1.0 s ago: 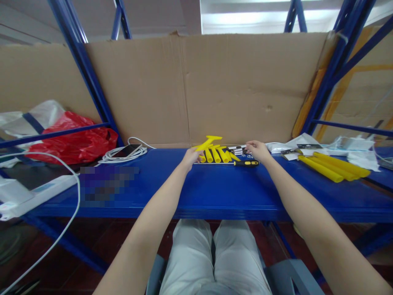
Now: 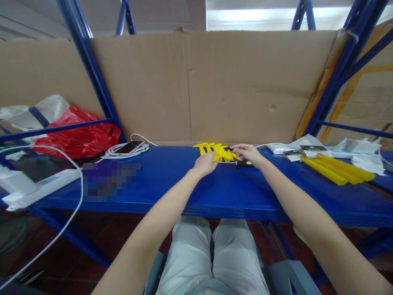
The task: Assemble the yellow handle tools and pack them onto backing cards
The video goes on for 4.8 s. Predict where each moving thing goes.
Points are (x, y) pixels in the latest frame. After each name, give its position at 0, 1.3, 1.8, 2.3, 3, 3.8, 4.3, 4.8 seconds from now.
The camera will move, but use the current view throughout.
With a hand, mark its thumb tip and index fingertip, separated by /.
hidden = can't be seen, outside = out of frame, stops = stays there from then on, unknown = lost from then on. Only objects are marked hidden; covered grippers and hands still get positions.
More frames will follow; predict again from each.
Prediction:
yellow T-shaped scraper handle: (217, 157) (215, 158) (215, 159) (215, 158) (215, 158) (213, 161) (208, 162) (208, 163)
flat metal scraper blade: hidden (259, 157) (260, 157) (263, 148) (222, 153) stops
right hand: (233, 151)/(231, 149) (256, 160)/(261, 160) (260, 155)/(259, 156) (264, 142)/(264, 144) (226, 154)/(231, 159) (226, 158)/(229, 160) (222, 160)/(227, 161) (222, 160)/(227, 161)

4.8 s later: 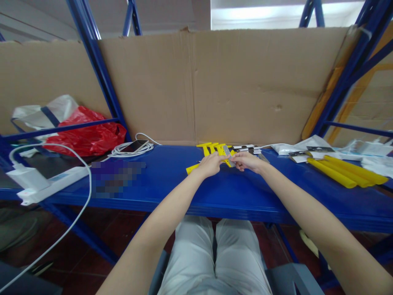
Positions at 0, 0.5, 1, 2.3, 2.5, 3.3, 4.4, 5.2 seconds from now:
small yellow clamp plate: hidden hidden (235, 156) (235, 156) (239, 155) (244, 152) (232, 156) (231, 158)
left hand: (221, 162)/(228, 156) (222, 161)/(229, 154) (220, 160)/(226, 153) (222, 161)/(227, 153) (222, 161)/(227, 154) (222, 161)/(227, 153) (223, 164)/(222, 146) (224, 164)/(224, 147)
right hand: (226, 160)/(231, 161) (227, 159)/(233, 161) (244, 152)/(243, 156) (240, 157)/(244, 157) (242, 156)/(245, 156) (247, 145)/(247, 147) (226, 154)/(236, 158) (225, 156)/(235, 156)

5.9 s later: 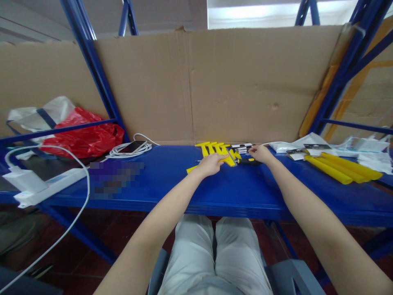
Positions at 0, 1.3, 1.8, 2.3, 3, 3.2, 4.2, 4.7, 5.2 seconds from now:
right hand: (250, 153)/(247, 153) (249, 150)/(243, 151) (250, 151)/(247, 153) (249, 153)/(246, 155) (247, 156)/(247, 157) (249, 149)/(248, 151) (228, 156)/(229, 158) (229, 156)/(229, 157) (229, 153)/(230, 147)

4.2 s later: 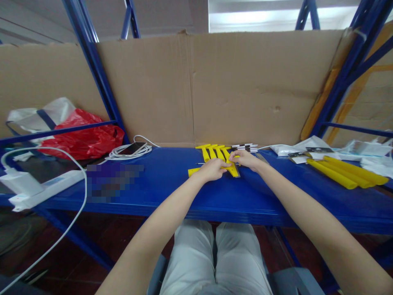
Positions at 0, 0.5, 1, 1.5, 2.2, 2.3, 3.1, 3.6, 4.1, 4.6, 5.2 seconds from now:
yellow T-shaped scraper handle: (216, 168) (216, 168) (215, 167) (212, 164) (209, 165) (209, 165) (203, 162) (207, 170) stops
flat metal scraper blade: hidden hidden hidden hidden hidden hidden (210, 136) (214, 145) stops
small yellow clamp plate: (233, 168) (233, 168) (233, 166) (228, 159) (225, 159) (225, 158) hidden hidden hidden hidden hidden
left hand: (225, 170)/(231, 166) (225, 169)/(231, 165) (225, 167)/(231, 162) (221, 161)/(225, 153) (216, 163)/(220, 151) (216, 163)/(220, 151) (211, 149)/(212, 150) (218, 158)/(217, 157) stops
right hand: (229, 159)/(230, 160) (230, 158)/(230, 160) (230, 155)/(231, 150) (224, 158)/(223, 155) (223, 158)/(222, 156) (223, 158)/(222, 156) (258, 156)/(257, 157) (258, 159)/(258, 161) stops

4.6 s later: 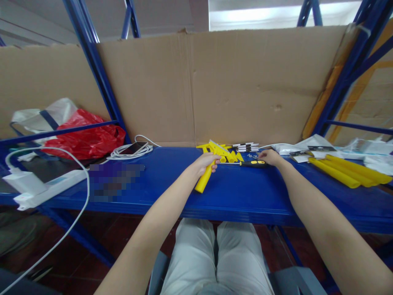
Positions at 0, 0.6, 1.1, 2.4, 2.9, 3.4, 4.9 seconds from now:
right hand: (259, 158)/(259, 160) (260, 159)/(259, 162) (259, 159)/(260, 163) (260, 158)/(259, 159) (243, 145)/(246, 145) (225, 152)/(229, 151) (225, 151)/(226, 147)

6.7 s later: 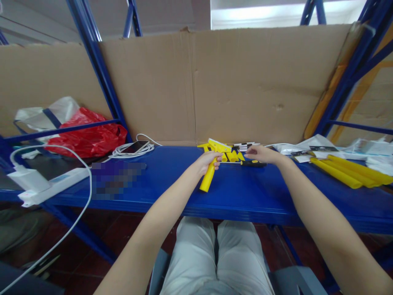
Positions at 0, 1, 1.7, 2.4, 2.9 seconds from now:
black and yellow screwdriver: (245, 163) (250, 152) (273, 136) stops
right hand: (243, 156)/(245, 156) (257, 154)/(258, 151) (302, 121)/(304, 127) stops

